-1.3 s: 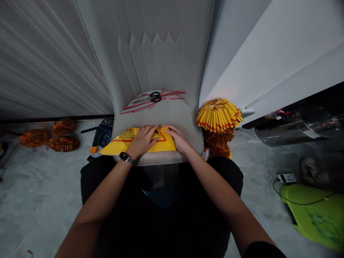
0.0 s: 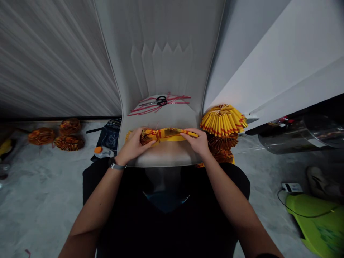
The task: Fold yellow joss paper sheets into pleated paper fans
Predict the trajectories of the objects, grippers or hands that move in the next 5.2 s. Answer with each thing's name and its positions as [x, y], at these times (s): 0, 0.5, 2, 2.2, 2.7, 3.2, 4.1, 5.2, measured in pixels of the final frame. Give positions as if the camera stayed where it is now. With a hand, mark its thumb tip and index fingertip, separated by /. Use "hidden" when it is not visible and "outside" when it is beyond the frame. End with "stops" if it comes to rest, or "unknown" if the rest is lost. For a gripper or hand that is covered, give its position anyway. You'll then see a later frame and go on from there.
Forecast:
stack of yellow joss paper: [160, 135] [160, 136] [150, 139] stops
left hand: [155, 141]/[151, 131] [154, 141]/[150, 131] [147, 139]/[146, 126] [147, 136]/[149, 122] [165, 138]/[164, 127] [163, 138]/[165, 129] [161, 138]/[165, 130] [161, 139]/[162, 130]
right hand: [180, 134]/[182, 132] [179, 132]/[182, 133] [178, 127]/[180, 131] [178, 128]/[180, 131] [178, 128]/[179, 131] [173, 127]/[172, 118] [179, 129]/[177, 123] [171, 145]/[167, 141]

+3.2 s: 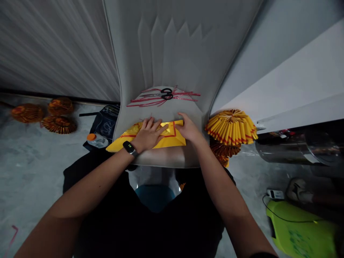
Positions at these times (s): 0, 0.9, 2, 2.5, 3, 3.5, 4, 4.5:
left hand: [163, 136]/[167, 126] [162, 136]/[167, 128] [162, 138]/[164, 128] [163, 140]/[163, 127] [165, 144]/[163, 127] stops
right hand: [176, 125]/[176, 115] [182, 129]/[181, 122] [171, 146]/[168, 140] [172, 144]/[168, 139] [175, 144]/[169, 139] [173, 157]/[173, 141] [187, 142]/[187, 142] [165, 165]/[170, 144]

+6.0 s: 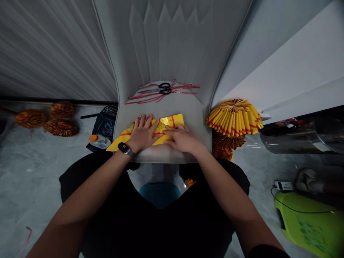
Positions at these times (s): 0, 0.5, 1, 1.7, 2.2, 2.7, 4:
left hand: [161, 134]/[158, 120] [161, 134]/[159, 120] [161, 133]/[156, 118] [141, 128]/[140, 122] [133, 111]/[136, 120] [154, 133]/[163, 126] [158, 138]/[160, 124]
right hand: [166, 141]/[162, 132] [166, 140]/[162, 130] [175, 146]/[182, 143] [170, 137]/[176, 130] [138, 179]/[130, 148] [172, 121]/[171, 113] [173, 139]/[164, 137]

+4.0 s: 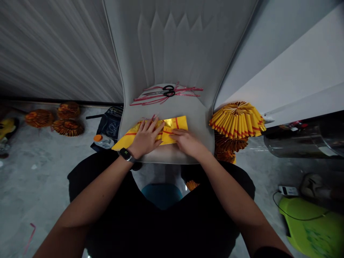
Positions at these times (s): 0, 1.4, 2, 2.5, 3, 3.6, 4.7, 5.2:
right hand: [176, 140]/[167, 138] [182, 141]/[172, 140] [182, 142]/[172, 140] [182, 142]/[171, 140] [175, 149]/[172, 139] [178, 141]/[178, 136] [160, 135]/[165, 126] [176, 143]/[181, 138]

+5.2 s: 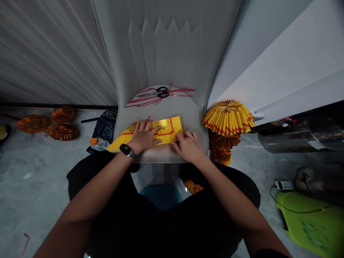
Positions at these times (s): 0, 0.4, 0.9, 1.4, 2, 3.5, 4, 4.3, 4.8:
left hand: [161, 140]/[160, 126] [161, 140]/[157, 122] [159, 137]/[156, 121] [160, 130]/[164, 129] [147, 128]/[150, 122] [156, 128]/[162, 125] [160, 137]/[162, 127] [161, 138]/[161, 127] [162, 142]/[160, 125]
right hand: [171, 142]/[177, 138] [186, 137]/[183, 135] [172, 138]/[176, 139] [172, 137]/[174, 135] [152, 146]/[151, 134] [171, 138]/[165, 137] [169, 144]/[164, 140] [169, 144]/[164, 140] [174, 145]/[170, 143]

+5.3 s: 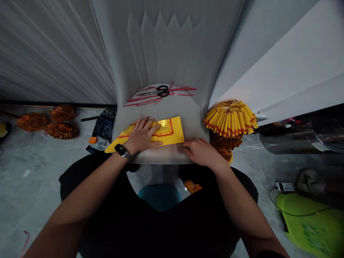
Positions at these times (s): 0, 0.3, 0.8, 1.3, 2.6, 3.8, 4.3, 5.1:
left hand: [161, 143]/[159, 125] [161, 142]/[158, 123] [159, 139]/[157, 123] [158, 138]/[158, 125] [141, 126]/[141, 123] [161, 127]/[165, 122] [157, 129]/[161, 128] [156, 136]/[162, 125]
right hand: [187, 149]/[183, 149] [183, 136]/[179, 133] [169, 138]/[166, 129] [169, 139]/[176, 135] [129, 163]/[123, 137] [161, 138]/[157, 134] [170, 131]/[167, 129] [168, 144]/[163, 135]

